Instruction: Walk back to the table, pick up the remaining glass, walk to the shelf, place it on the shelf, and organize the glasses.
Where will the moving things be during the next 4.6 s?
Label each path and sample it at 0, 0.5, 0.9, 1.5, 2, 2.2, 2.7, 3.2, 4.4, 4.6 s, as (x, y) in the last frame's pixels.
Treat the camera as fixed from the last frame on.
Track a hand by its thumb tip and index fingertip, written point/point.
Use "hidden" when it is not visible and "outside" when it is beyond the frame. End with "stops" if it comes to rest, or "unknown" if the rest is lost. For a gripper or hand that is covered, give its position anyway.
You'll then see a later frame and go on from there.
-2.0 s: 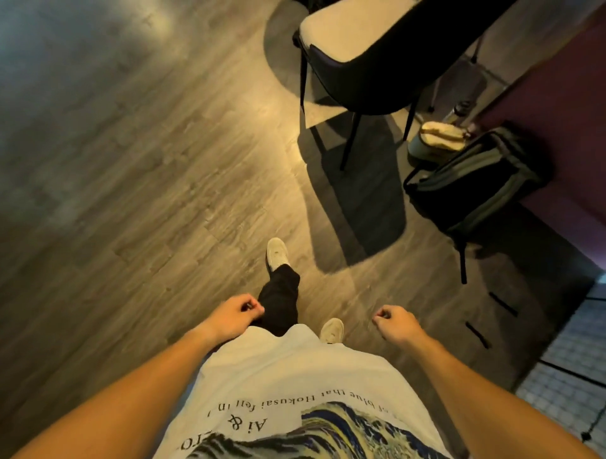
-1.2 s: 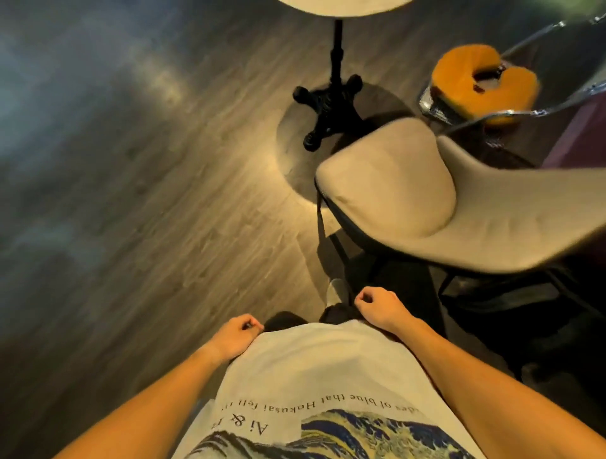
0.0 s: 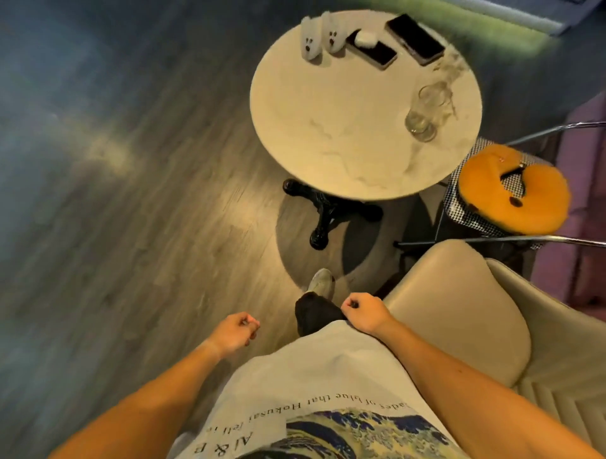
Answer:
clear drinking glass: (424, 115) (424, 115) (424, 115) (417, 115) (338, 77) (247, 41) outside hidden hidden hidden
left hand: (254, 324)/(255, 331) (321, 168)/(317, 176) (381, 120)/(380, 120) (412, 116)/(413, 105) (349, 87)/(331, 69) (264, 54)/(242, 37) outside unknown
right hand: (344, 308)/(342, 314) (376, 170)/(371, 168) (418, 132)/(428, 128) (425, 105)/(425, 107) (346, 66)/(345, 69) (253, 24)/(254, 24) outside unknown

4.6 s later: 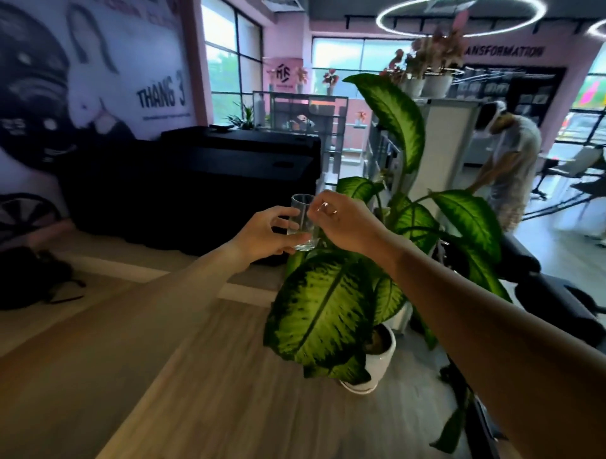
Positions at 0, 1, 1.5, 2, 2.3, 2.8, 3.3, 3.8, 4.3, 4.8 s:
clear drinking glass: (304, 222) (231, 149) (214, 135) (162, 125) (137, 120) (79, 113) outside outside outside outside
left hand: (308, 237)/(299, 213) (234, 156)/(229, 148) (216, 140)/(210, 134) (166, 130)/(158, 125) (140, 124)/(132, 119) (84, 119)/(72, 112) outside outside outside outside
right hand: (310, 208)/(309, 212) (232, 141)/(233, 144) (213, 129)/(213, 130) (163, 121)/(162, 122) (137, 115)/(136, 115) (79, 108)/(80, 108) outside outside outside outside

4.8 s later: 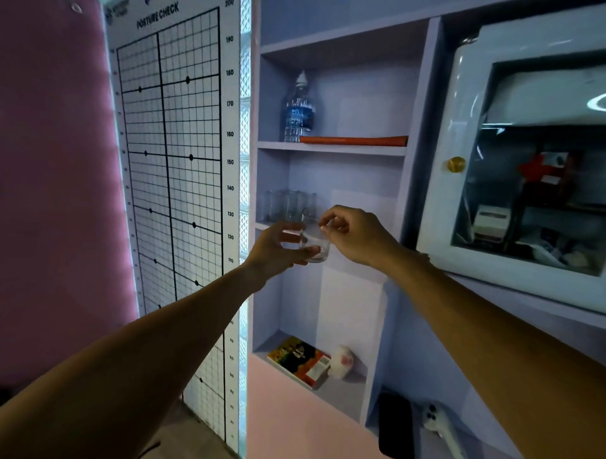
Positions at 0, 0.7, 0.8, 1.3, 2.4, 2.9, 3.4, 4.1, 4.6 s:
clear drinking glass: (314, 239) (314, 215) (314, 216) (320, 211) hidden hidden (323, 208) stops
clear drinking glass: (289, 209) (289, 209) (289, 209) (289, 209) (294, 208) (316, 213) (347, 216) (341, 213) (341, 212)
left hand: (317, 249)/(304, 229) (312, 226)/(305, 215) (313, 226)/(306, 216) (312, 224)/(309, 214) (287, 218)/(286, 213) (314, 223)/(305, 215) (343, 224)/(338, 221) (332, 225)/(328, 215) (282, 217)/(280, 211)
right hand: (322, 227)/(320, 222) (316, 207)/(315, 205) (316, 208)/(316, 206) (320, 204)/(322, 198) (296, 203)/(295, 192) (322, 204)/(322, 203) (351, 210)/(355, 198) (343, 214)/(345, 202) (293, 203)/(289, 192)

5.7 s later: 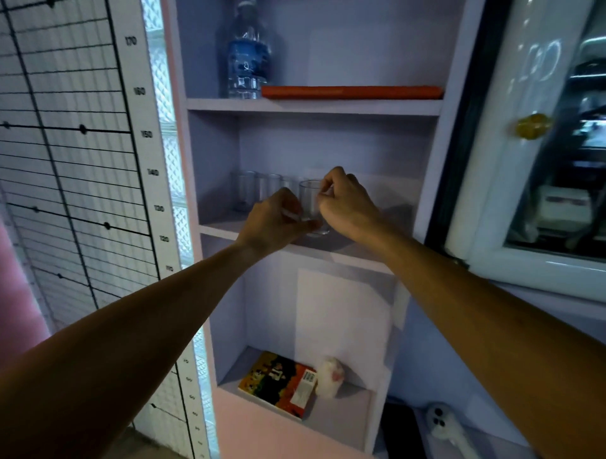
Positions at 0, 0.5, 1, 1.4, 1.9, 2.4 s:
clear drinking glass: (314, 206) (352, 210) (351, 205) stops
left hand: (325, 227)/(302, 215) (348, 226)/(338, 217) (346, 231)/(336, 208) (307, 206)/(295, 177) (298, 206)/(294, 175) (284, 207)/(287, 174)
right hand: (327, 198)/(323, 191) (355, 219)/(360, 187) (350, 211)/(356, 186) (334, 214)/(341, 178) (315, 212)/(328, 175) (311, 209)/(329, 174)

